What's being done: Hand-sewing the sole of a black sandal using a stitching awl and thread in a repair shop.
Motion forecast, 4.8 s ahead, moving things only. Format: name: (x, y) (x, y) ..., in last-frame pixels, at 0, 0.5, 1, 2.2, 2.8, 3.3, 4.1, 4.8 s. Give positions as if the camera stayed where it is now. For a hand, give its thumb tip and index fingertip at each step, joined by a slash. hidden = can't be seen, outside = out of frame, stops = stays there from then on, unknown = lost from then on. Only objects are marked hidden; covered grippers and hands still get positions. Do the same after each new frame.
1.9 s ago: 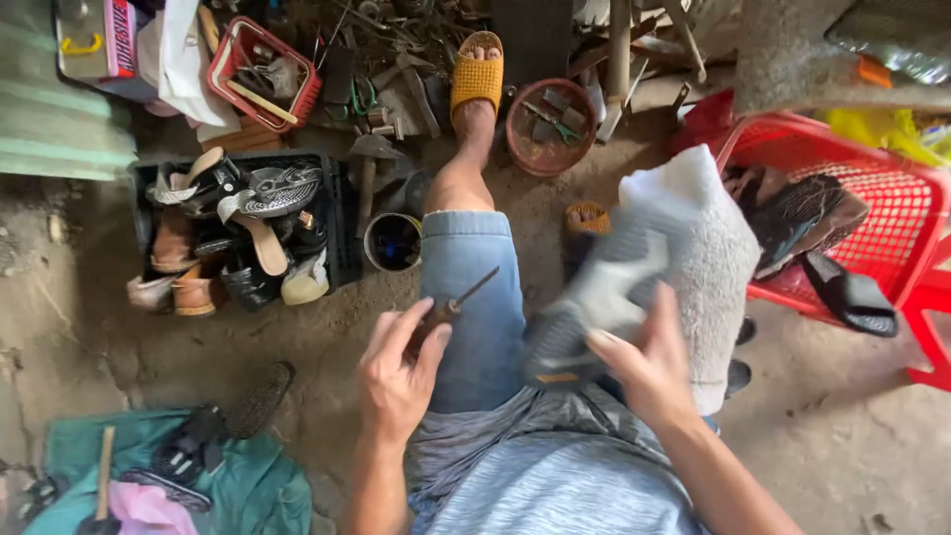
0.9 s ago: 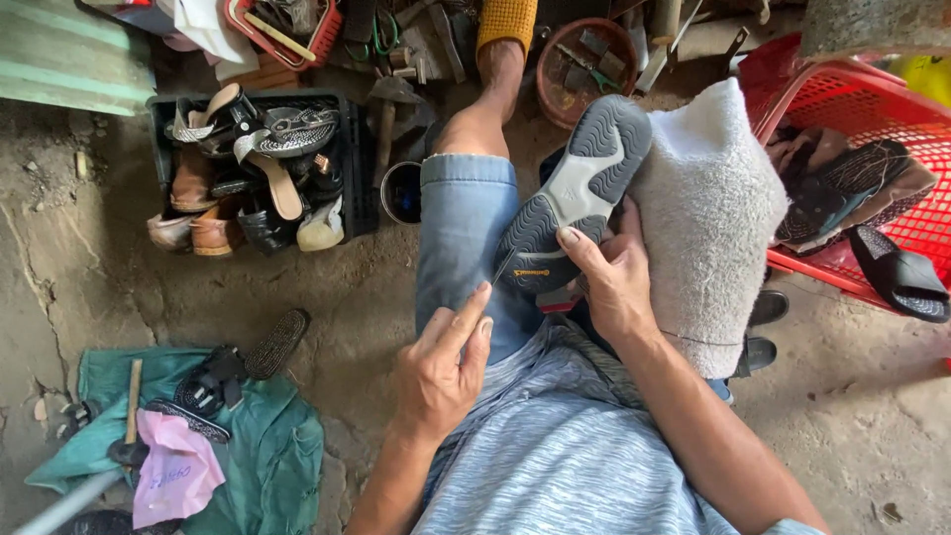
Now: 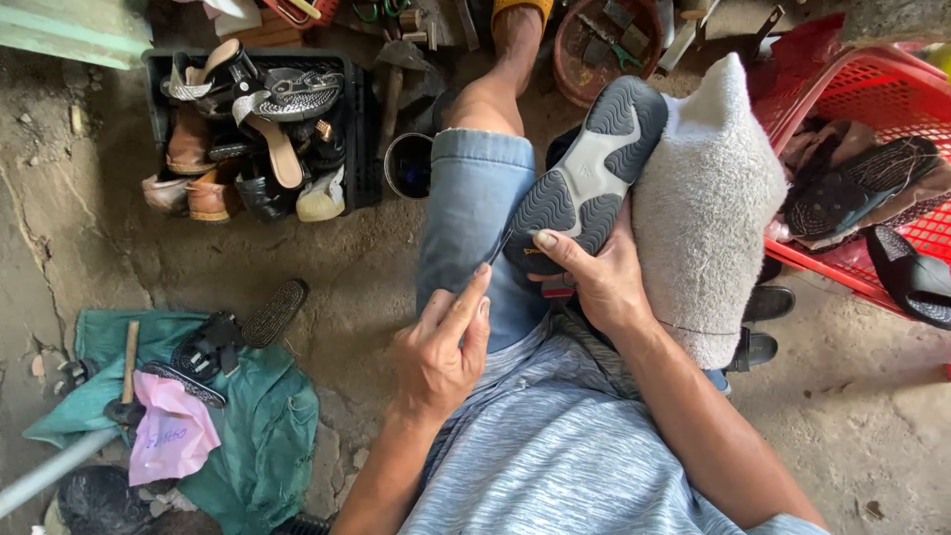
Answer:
black sandal with grey treaded sole: (588, 175) (594, 172) (603, 157) (615, 165) (618, 155) (617, 152) (606, 204) (595, 206)
wooden-handled awl: (481, 275) (489, 288) (498, 265) (502, 282) (507, 253) (526, 216) (525, 261) (527, 264)
left hand: (482, 305)/(493, 271) (485, 319)/(498, 285) (491, 294)/(506, 261) (500, 316)/(503, 282) (503, 282)/(509, 249) (520, 244)/(538, 208) (521, 299)/(527, 257) (521, 297)/(530, 262)
right hand: (543, 232)/(577, 182) (538, 223)/(559, 188) (549, 219)/(564, 189) (561, 234)/(580, 191) (558, 218)/(571, 192) (557, 213)/(575, 179) (587, 243)/(592, 209) (581, 230)/(588, 198)

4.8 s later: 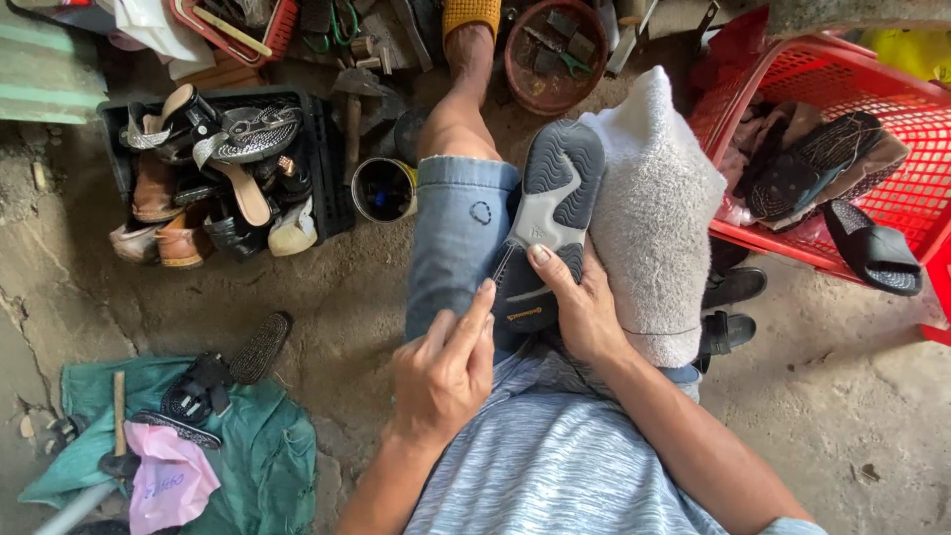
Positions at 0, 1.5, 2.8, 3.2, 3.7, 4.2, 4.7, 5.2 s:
black sandal with grey treaded sole: (548, 223) (548, 211) (552, 198) (554, 197) (497, 315) (497, 320) (486, 317) (481, 308)
wooden-handled awl: (487, 288) (493, 259) (517, 205) (519, 185) (452, 307) (434, 311) (435, 321) (426, 314)
left hand: (486, 320)/(489, 286) (494, 293)/(504, 253) (524, 242)/(522, 202) (524, 227)/(524, 182) (456, 348)/(452, 305) (445, 341)/(441, 305) (450, 358)/(432, 319) (438, 352)/(423, 314)
right hand: (537, 249)/(543, 215) (520, 217)/(522, 231) (528, 225)/(527, 225) (526, 234)/(527, 223) (497, 357)/(491, 308) (481, 327)/(522, 265) (479, 317)/(503, 277) (465, 306)/(496, 283)

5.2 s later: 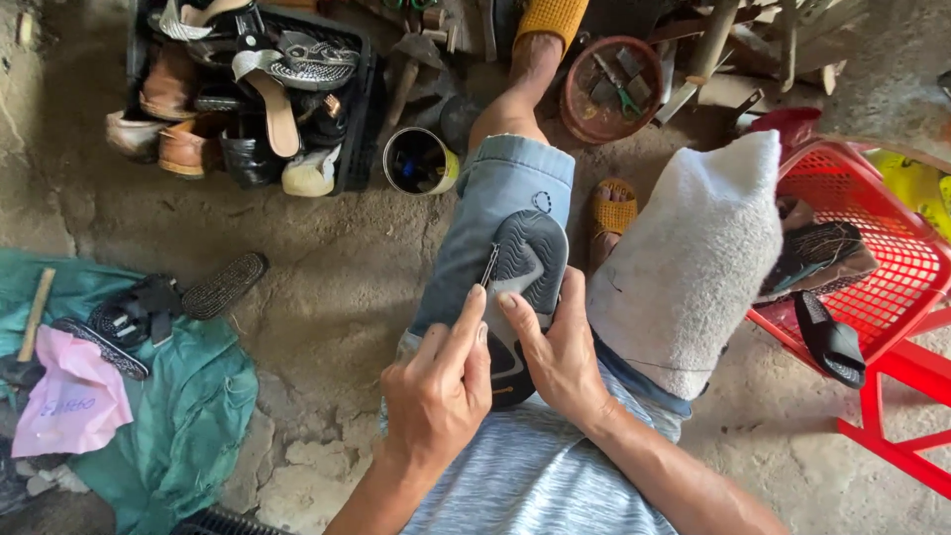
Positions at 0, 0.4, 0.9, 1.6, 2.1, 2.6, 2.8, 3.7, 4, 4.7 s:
black sandal with grey treaded sole: (520, 302) (519, 283) (521, 279) (541, 276) (561, 296) (581, 274) (582, 274) (589, 265) (587, 266) (592, 251)
wooden-handled awl: (480, 293) (476, 266) (475, 245) (479, 230) (483, 271) (491, 241) (493, 238) (488, 255) stops
left hand: (480, 333)/(478, 292) (479, 302)/(475, 265) (477, 278)/(476, 242) (473, 259)/(483, 222) (476, 306)/(484, 267) (483, 272)/(496, 238) (481, 266)/(498, 236) (471, 285)/(487, 252) (470, 275)/(486, 245) (463, 275)/(493, 244)
right hand: (510, 296)/(536, 282) (504, 283)/(536, 277) (511, 279)/(535, 254) (528, 277)/(541, 244) (541, 289)/(563, 283) (551, 275)/(579, 261) (553, 276)/(587, 263) (559, 288)/(601, 247) (558, 289)/(599, 247) (553, 269)/(584, 195)

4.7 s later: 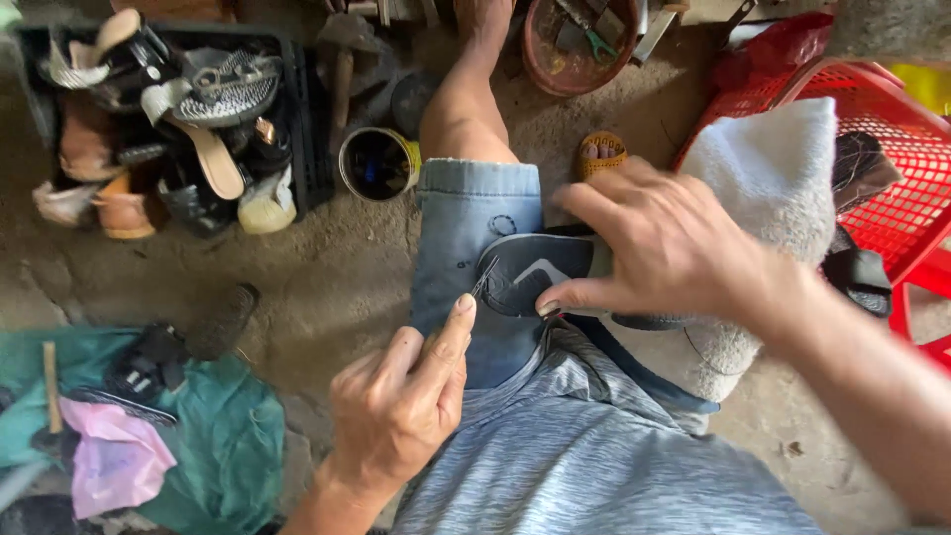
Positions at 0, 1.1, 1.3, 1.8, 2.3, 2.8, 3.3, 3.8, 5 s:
black sandal with grey treaded sole: (582, 276) (607, 240) (606, 236) (609, 234) (609, 234) (631, 239) (623, 238) (616, 220) (612, 227)
wooden-handled awl: (467, 303) (471, 301) (469, 291) (469, 263) (484, 250) (516, 299) (531, 336) (541, 297) (559, 286)
left hand: (444, 334)/(469, 301) (470, 335)/(472, 302) (467, 325)/(470, 292) (441, 291)/(472, 262) (443, 272)/(490, 246) (509, 340)/(523, 296) (527, 371)/(534, 336) (532, 322)/(547, 297) (559, 321)/(572, 283)
right hand: (542, 308)/(564, 208) (526, 271)/(513, 275) (524, 268)/(509, 264) (520, 271)/(510, 266) (517, 273)/(512, 271) (551, 322)/(545, 295) (587, 292)/(581, 249) (593, 256)/(579, 212) (591, 245)/(570, 244)

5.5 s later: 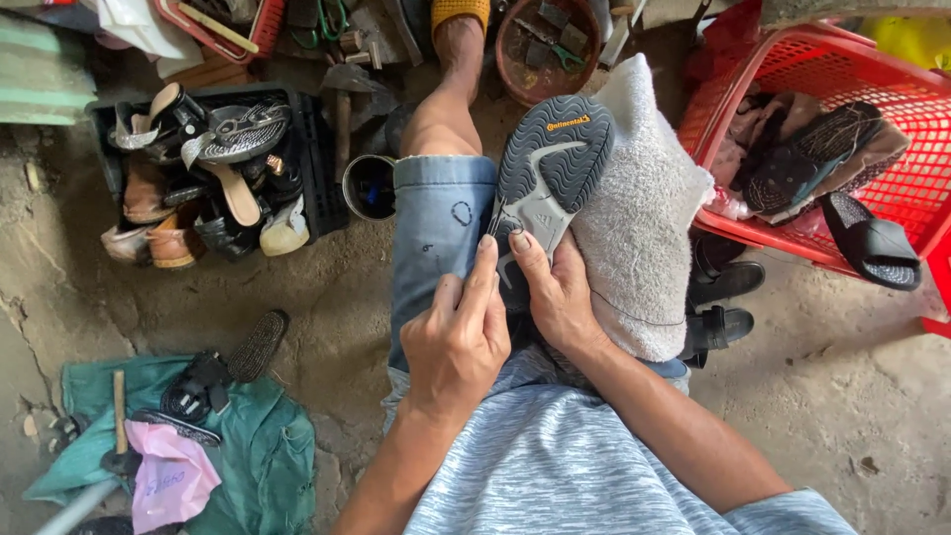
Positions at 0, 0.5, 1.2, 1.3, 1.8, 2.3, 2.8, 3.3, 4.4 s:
black sandal with grey treaded sole: (542, 201) (541, 191) (527, 279) (533, 278) (538, 257) (537, 248) (526, 250) (528, 237) (521, 234)
wooden-handled awl: (487, 242) (493, 197) (478, 294) (483, 301) (456, 297) (476, 288) (479, 296) (486, 269) (479, 252)
left hand: (492, 277)/(497, 239) (500, 232)/(502, 193) (477, 326)/(481, 293) (483, 335)/(488, 302) (453, 341)/(450, 297) (480, 326)/(475, 288) (484, 333)/(483, 296) (492, 307)/(490, 265) (485, 284)/(484, 249)
right hand: (516, 224)/(513, 223) (512, 226)/(506, 222) (539, 275)/(533, 244) (543, 253)/(538, 233) (557, 226)/(551, 203) (532, 238)/(544, 207) (516, 236)/(523, 211) (514, 227)/(527, 206) (503, 225)/(516, 200)

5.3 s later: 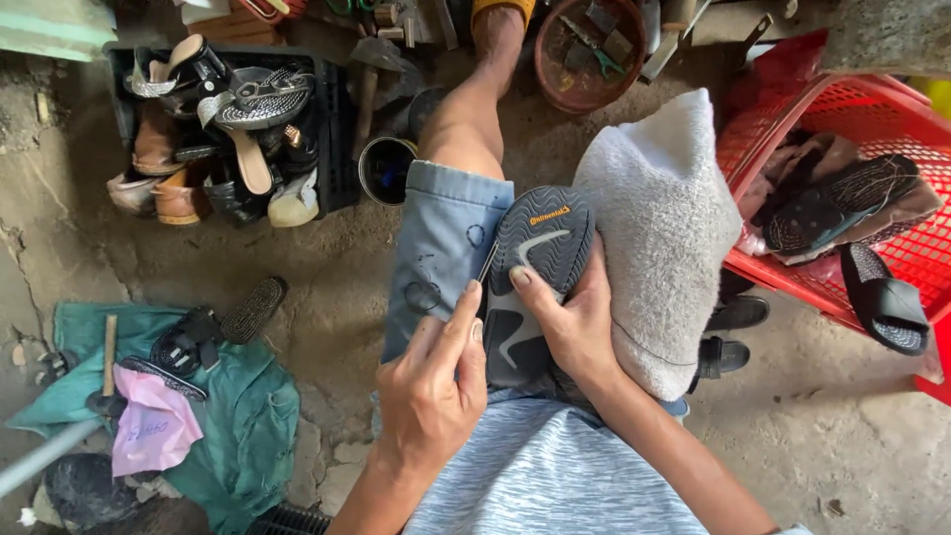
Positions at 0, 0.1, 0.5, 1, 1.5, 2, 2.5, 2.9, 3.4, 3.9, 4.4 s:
black sandal with grey treaded sole: (530, 282) (531, 283) (529, 275) (530, 269) (530, 265) (514, 332) (504, 303) (494, 290) (507, 282) (513, 289) (527, 280)
wooden-handled awl: (475, 287) (478, 291) (484, 287) (483, 253) (480, 228) (439, 327) (438, 297) (433, 282) (428, 260) (435, 221) (409, 292)
left hand: (477, 331)/(475, 287) (478, 333)/(476, 290) (483, 326)/(482, 287) (476, 290)/(489, 251) (469, 263)/(492, 228) (428, 365)/(439, 327) (439, 341)/(432, 298) (438, 324)/(429, 282) (414, 302)/(426, 260) (423, 254)/(436, 216) (402, 335)/(400, 293)
right hand: (520, 266)/(552, 222) (517, 264)/(552, 215) (507, 256)/(546, 222) (510, 254)/(547, 204) (513, 252)/(550, 201) (483, 329)/(509, 260) (467, 296)/(488, 247) (455, 285)/(478, 236) (464, 285)/(483, 226) (463, 315)/(491, 262) (496, 289)/(531, 260)

